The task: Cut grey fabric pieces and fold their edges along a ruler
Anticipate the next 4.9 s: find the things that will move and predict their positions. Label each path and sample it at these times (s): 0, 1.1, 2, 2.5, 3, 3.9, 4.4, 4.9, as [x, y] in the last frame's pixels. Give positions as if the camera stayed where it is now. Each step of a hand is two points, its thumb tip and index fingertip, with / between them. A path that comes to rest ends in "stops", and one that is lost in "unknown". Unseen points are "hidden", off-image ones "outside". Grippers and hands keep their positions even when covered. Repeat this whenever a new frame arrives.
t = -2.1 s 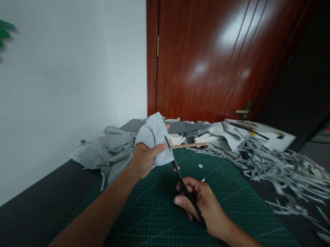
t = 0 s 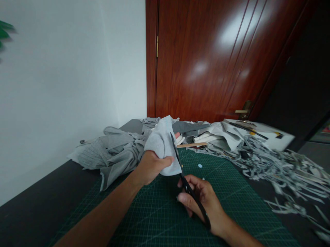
left hand: [177, 160]/[176, 135] [175, 146]/[164, 128] [175, 150]/[167, 135] [176, 150]/[170, 137] [172, 146]/[163, 131] [176, 151]/[170, 136] stops

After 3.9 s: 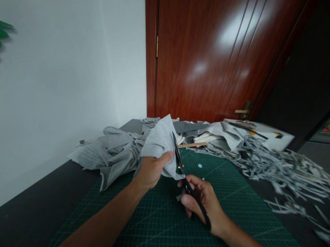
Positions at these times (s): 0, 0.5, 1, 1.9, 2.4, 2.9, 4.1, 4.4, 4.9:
left hand: [176, 151]/[169, 136] [176, 152]/[172, 139] [175, 152]/[170, 138] [174, 147]/[165, 136] [170, 141]/[161, 132] [176, 149]/[165, 136] [177, 149]/[167, 138] [177, 149]/[168, 139] [170, 145]/[163, 137]
right hand: [180, 199]/[180, 192] [176, 201]/[180, 192] [174, 198]/[178, 190] [176, 207]/[177, 193] [178, 203]/[179, 193] [181, 199]/[180, 192] [178, 196]/[179, 192] [176, 195]/[180, 192] [175, 198]/[178, 194]

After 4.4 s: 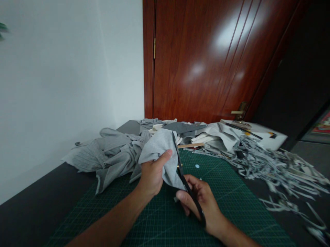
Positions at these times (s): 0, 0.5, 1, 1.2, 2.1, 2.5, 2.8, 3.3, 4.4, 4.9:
black scissors: [180, 175] [179, 177] [179, 177] [180, 177] [179, 177] [180, 175] [181, 174] [181, 174] [184, 172] [195, 163]
light grey fabric piece: [161, 151] [158, 151] [158, 151] [159, 152] [159, 153] [160, 155] [160, 154] [161, 155] [163, 156] [170, 160]
left hand: [175, 150]/[165, 141] [168, 146]/[160, 138] [170, 149]/[162, 141] [171, 149]/[163, 142] [172, 150]/[164, 142] [173, 152]/[166, 147] [174, 153]/[167, 152] [174, 154]/[167, 153] [175, 157]/[171, 156] [171, 145]/[171, 144]
right hand: [174, 196]/[177, 194] [173, 199]/[176, 195] [177, 202]/[176, 195] [176, 200]/[177, 196] [176, 199]/[177, 195] [174, 195]/[176, 195] [176, 194]/[178, 194] [174, 194]/[177, 192] [175, 190]/[179, 189] [187, 171]/[187, 175]

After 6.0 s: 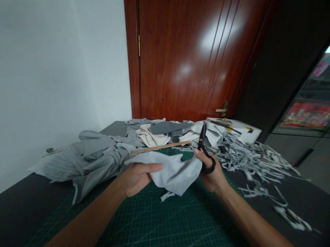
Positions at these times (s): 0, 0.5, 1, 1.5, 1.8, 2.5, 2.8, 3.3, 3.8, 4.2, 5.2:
black scissors: [203, 147] [197, 150] [193, 151] [188, 155] [182, 160] [187, 155] [192, 153] [191, 153] [184, 157] [189, 154] [185, 156]
light grey fabric piece: [169, 172] [171, 176] [170, 180] [163, 167] [161, 169] [163, 171] [162, 168] [168, 175] [158, 169] [164, 173] [159, 165]
left hand: [162, 164]/[166, 151] [168, 173]/[169, 158] [177, 183]/[177, 170] [168, 165]/[169, 154] [168, 160]/[168, 154] [159, 160]/[162, 153] [158, 165]/[159, 150] [176, 175]/[177, 167] unknown
right hand: [194, 150]/[195, 154] [187, 156]/[189, 155] [183, 160]/[187, 157] [180, 160]/[181, 165] [170, 176]/[176, 168] [174, 168]/[181, 161] [180, 163]/[185, 158] [177, 168]/[184, 159] [170, 174]/[178, 165] [175, 167]/[182, 161] [168, 177]/[178, 166]

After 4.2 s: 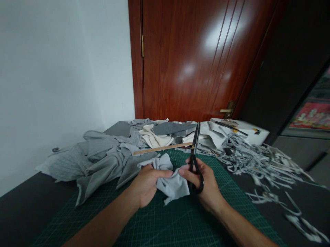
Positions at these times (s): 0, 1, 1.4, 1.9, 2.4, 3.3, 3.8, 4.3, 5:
black scissors: [194, 156] [189, 159] [177, 169] [163, 183] [167, 180] [170, 176] stops
light grey fabric piece: [168, 176] [162, 168] [145, 138] [133, 121] [137, 125] [141, 128] [142, 127] [143, 126] hidden
left hand: [177, 175]/[176, 164] [172, 164]/[172, 162] [156, 134]/[152, 129] [139, 116]/[133, 110] [143, 121]/[138, 114] [145, 125]/[141, 117] unknown
right hand: [179, 170]/[186, 164] [172, 180]/[182, 168] [169, 188]/[173, 183] [172, 214]/[161, 202] [167, 210]/[165, 198] [171, 206]/[166, 190] [171, 208]/[167, 192] [169, 208]/[168, 191] [168, 210]/[168, 193]

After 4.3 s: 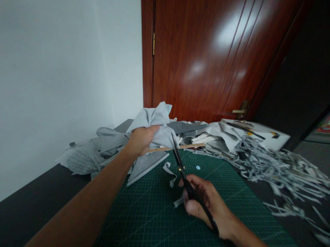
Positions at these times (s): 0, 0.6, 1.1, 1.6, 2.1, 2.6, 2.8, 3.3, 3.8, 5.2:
right hand: [185, 211]/[180, 192] [184, 214]/[181, 195] [181, 219]/[181, 197] [186, 218]/[177, 197] [191, 219]/[177, 196] [189, 218]/[178, 194] [190, 217]/[179, 193] [187, 212]/[178, 192] [184, 210]/[178, 194] [181, 206]/[179, 196]

